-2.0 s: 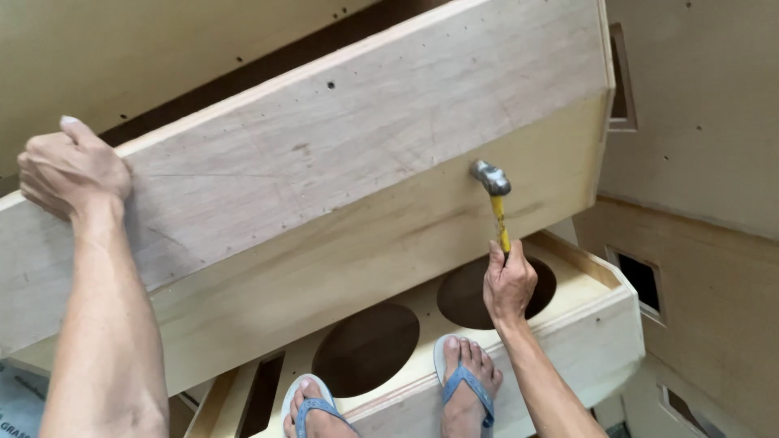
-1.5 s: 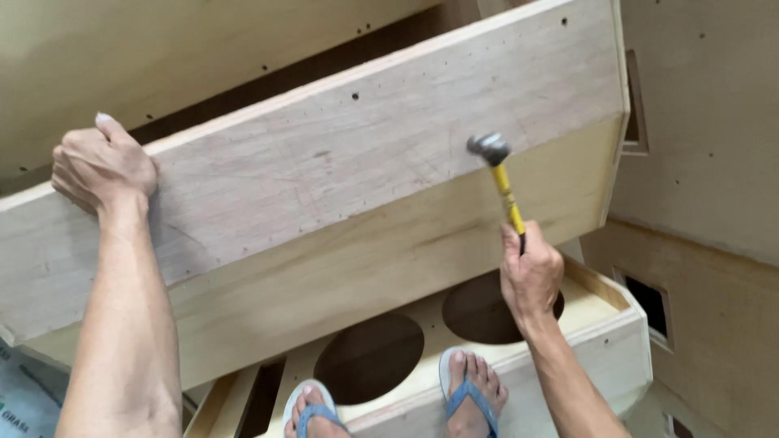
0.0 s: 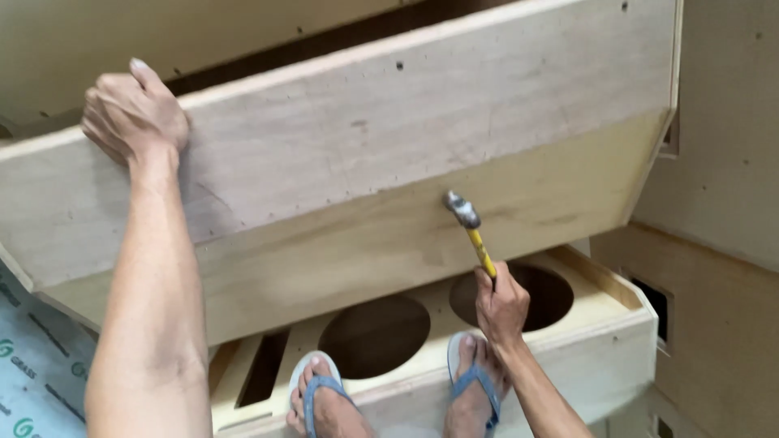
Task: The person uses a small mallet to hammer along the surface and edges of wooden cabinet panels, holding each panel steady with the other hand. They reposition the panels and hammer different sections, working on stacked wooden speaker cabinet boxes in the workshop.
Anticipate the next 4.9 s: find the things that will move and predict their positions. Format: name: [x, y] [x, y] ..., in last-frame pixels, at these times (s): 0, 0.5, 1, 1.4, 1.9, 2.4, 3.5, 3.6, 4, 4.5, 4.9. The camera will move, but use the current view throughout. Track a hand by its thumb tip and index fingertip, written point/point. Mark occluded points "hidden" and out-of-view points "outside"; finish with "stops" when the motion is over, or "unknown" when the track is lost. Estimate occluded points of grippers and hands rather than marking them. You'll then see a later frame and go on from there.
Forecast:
yellow-handled hammer: [478, 246] [460, 254] [489, 212] [452, 226] [437, 265] [442, 262] [414, 264] [419, 292] [407, 268] [422, 217] [413, 221]
plywood speaker cabinet: [371, 189] [367, 194] [368, 212] [367, 205] [364, 208] [373, 204] [374, 196] [377, 208] [379, 196] [368, 205] [363, 200]
left hand: [142, 73]/[159, 117] [152, 75]/[173, 119] [150, 76]/[173, 120] [155, 75]/[180, 117] [156, 75]/[182, 118] [158, 71]/[184, 112] [161, 67]/[188, 111] [163, 69]/[188, 112] [162, 67]/[184, 113] [158, 69]/[186, 113] [155, 70]/[185, 114]
right hand: [485, 282]/[486, 280] [471, 285]/[475, 282] [485, 237]/[498, 249] [462, 253]/[470, 256] [450, 279]/[457, 280] [449, 277]/[459, 281] [429, 289]/[440, 287] [425, 299]/[433, 295] [422, 294]/[431, 291] [427, 242]/[444, 251] [424, 247]/[440, 256]

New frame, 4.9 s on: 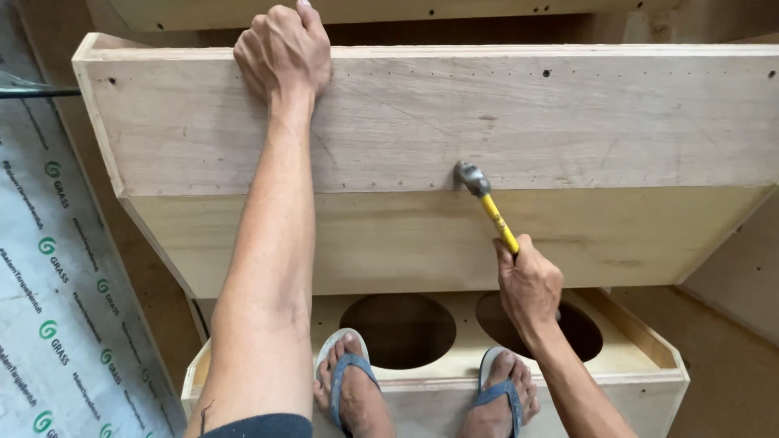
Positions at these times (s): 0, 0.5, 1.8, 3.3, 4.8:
yellow-handled hammer: [495, 219] [511, 213] [516, 233] [527, 243] [442, 171]
plywood speaker cabinet: [453, 186] [446, 190] [437, 194] [433, 190] [431, 192]
left hand: [299, 3]/[310, 55] [337, 10]/[321, 38] [426, 265]/[328, 214] [421, 262]/[325, 212] [422, 263]/[332, 213]
right hand: [500, 247]/[514, 260] [515, 243]/[537, 257] [515, 267]/[530, 282] [510, 258]/[526, 272] [458, 214]/[489, 228]

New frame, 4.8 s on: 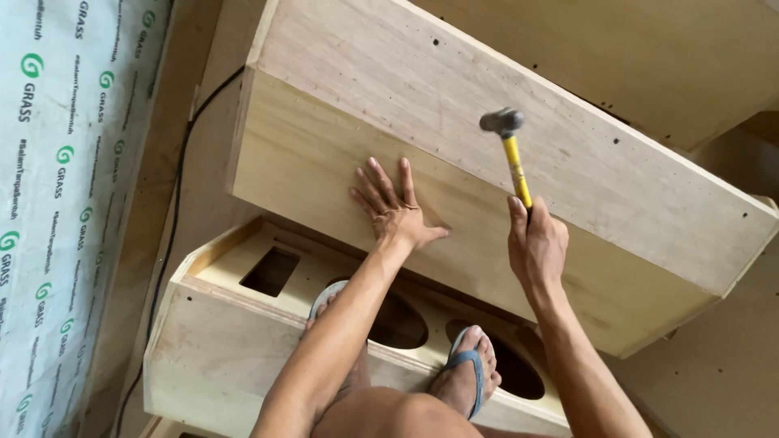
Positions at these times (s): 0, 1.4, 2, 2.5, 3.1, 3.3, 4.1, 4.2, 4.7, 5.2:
yellow-handled hammer: [516, 170] [494, 176] [537, 177] [554, 152] [575, 157] [565, 159] [474, 172] [470, 172] [462, 159] [486, 175]
plywood speaker cabinet: [487, 185] [480, 181] [488, 174] [482, 176] [502, 189] [500, 187] [505, 184] stops
left hand: [449, 236]/[402, 163] [446, 230]/[404, 157] [446, 208]/[397, 153] [446, 206]/[394, 152] [354, 227]/[333, 241] [350, 221]/[362, 223] [363, 215]/[364, 222] [365, 217]/[358, 224] [371, 223]/[372, 231] [377, 221]/[350, 229]
right hand: [513, 206]/[526, 227] [491, 200]/[508, 217] [534, 209]/[545, 227] [563, 181]/[577, 204] [582, 187]/[608, 228] [569, 190]/[589, 223] [476, 207]/[483, 222] [470, 208]/[474, 223] [461, 188]/[470, 206] [476, 202]/[485, 219]

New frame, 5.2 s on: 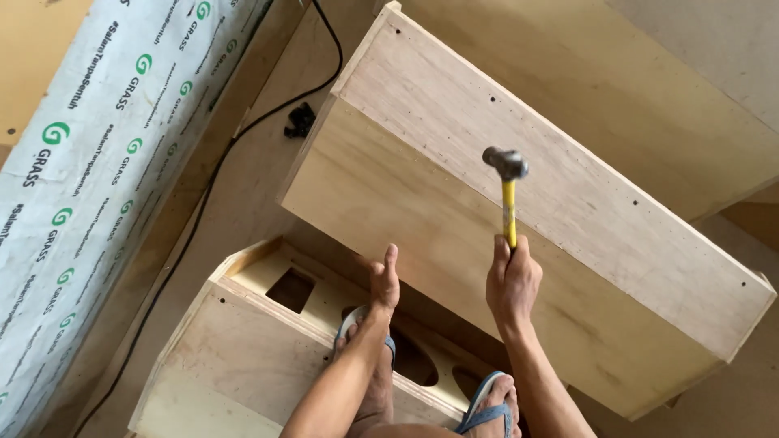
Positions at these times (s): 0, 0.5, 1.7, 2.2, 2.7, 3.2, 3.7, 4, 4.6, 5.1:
yellow-handled hammer: [509, 211] [496, 232] [488, 171] [473, 202] [487, 173] [462, 181] [456, 210] [470, 160] [457, 149] [445, 167]
left hand: [396, 243]/[364, 249] [391, 245]/[395, 264] [389, 248]/[395, 273] [388, 244]/[355, 252] [388, 247]/[365, 255] [386, 249]/[359, 256] [383, 247]/[375, 263] [390, 252]/[380, 276] [388, 250]/[374, 266] [390, 251]/[380, 271]
right hand: [498, 233]/[503, 250] [493, 248]/[503, 261] [480, 205]/[484, 222] [461, 224]/[473, 239] [469, 202]/[475, 217] [449, 205]/[458, 219] [449, 219]/[465, 229] [466, 194]/[477, 210] [443, 184]/[451, 204] [438, 188]/[443, 209]

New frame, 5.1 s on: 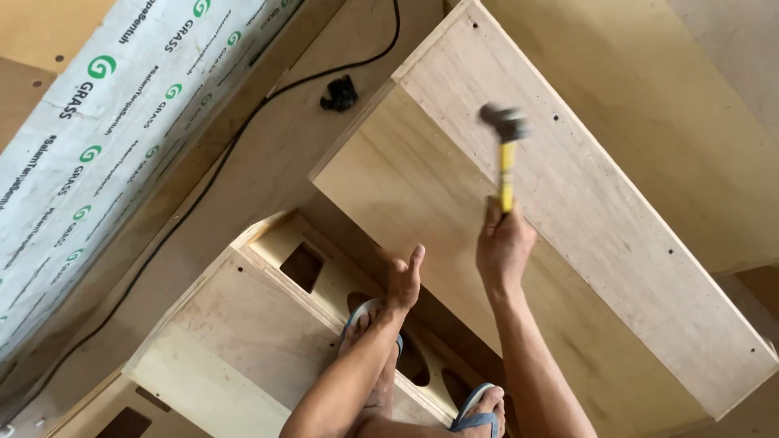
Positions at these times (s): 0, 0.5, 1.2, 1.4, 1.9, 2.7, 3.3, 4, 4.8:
yellow-handled hammer: [506, 173] [484, 150] [528, 165] [484, 198] [471, 176] [512, 119] [476, 110] [463, 150] [505, 170]
plywood speaker cabinet: [542, 241] [549, 246] [549, 239] [545, 241] [547, 239] [557, 255] [555, 249] [558, 261] [551, 254]
left hand: [419, 244]/[400, 260] [422, 251]/[399, 256] [428, 237]/[424, 275] [425, 245]/[420, 280] [427, 241]/[422, 272] [432, 251]/[429, 285] [432, 250]/[423, 275] [429, 255]/[425, 291] [426, 251]/[423, 285]
right hand: [494, 193]/[493, 215] [475, 183]/[483, 203] [514, 198]/[519, 220] [489, 212]/[502, 226] [476, 200]/[490, 212] [500, 154]/[510, 180] [461, 147]/[462, 170] [463, 173]/[479, 188] [490, 195]/[500, 214]

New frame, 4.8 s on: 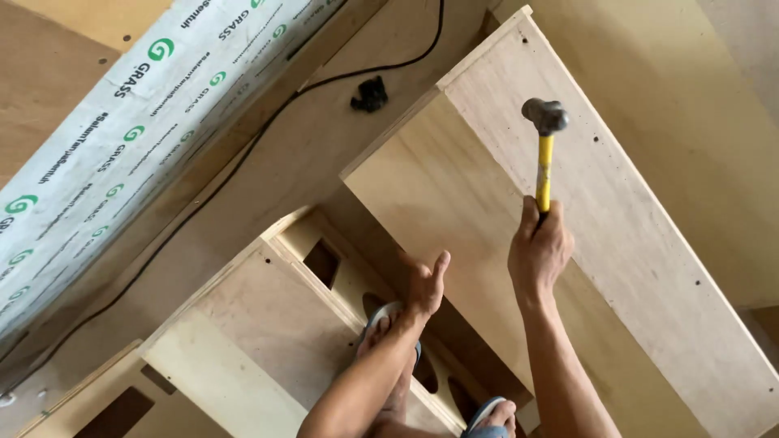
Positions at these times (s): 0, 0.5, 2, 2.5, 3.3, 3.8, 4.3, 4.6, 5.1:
yellow-handled hammer: [544, 170] [555, 191] outside outside outside [725, 368] [731, 340] [721, 330] [679, 334]
plywood speaker cabinet: [572, 259] [564, 257] [568, 316] [607, 317] [645, 342] [609, 330] [592, 321] [595, 305] [592, 279]
left hand: [447, 246]/[440, 280] [438, 246]/[435, 272] [536, 274]/[556, 219] [542, 277]/[566, 213] [463, 281]/[456, 246] [558, 212]/[575, 161] [556, 206]/[571, 156] [555, 185]/[562, 141] [697, 108]/[690, 85]
right hand: [525, 195]/[533, 215] [541, 209]/[545, 229] outside outside outside [710, 373]/[687, 381] [712, 348]/[696, 366] [703, 340]/[689, 357] [669, 332]/[664, 350]

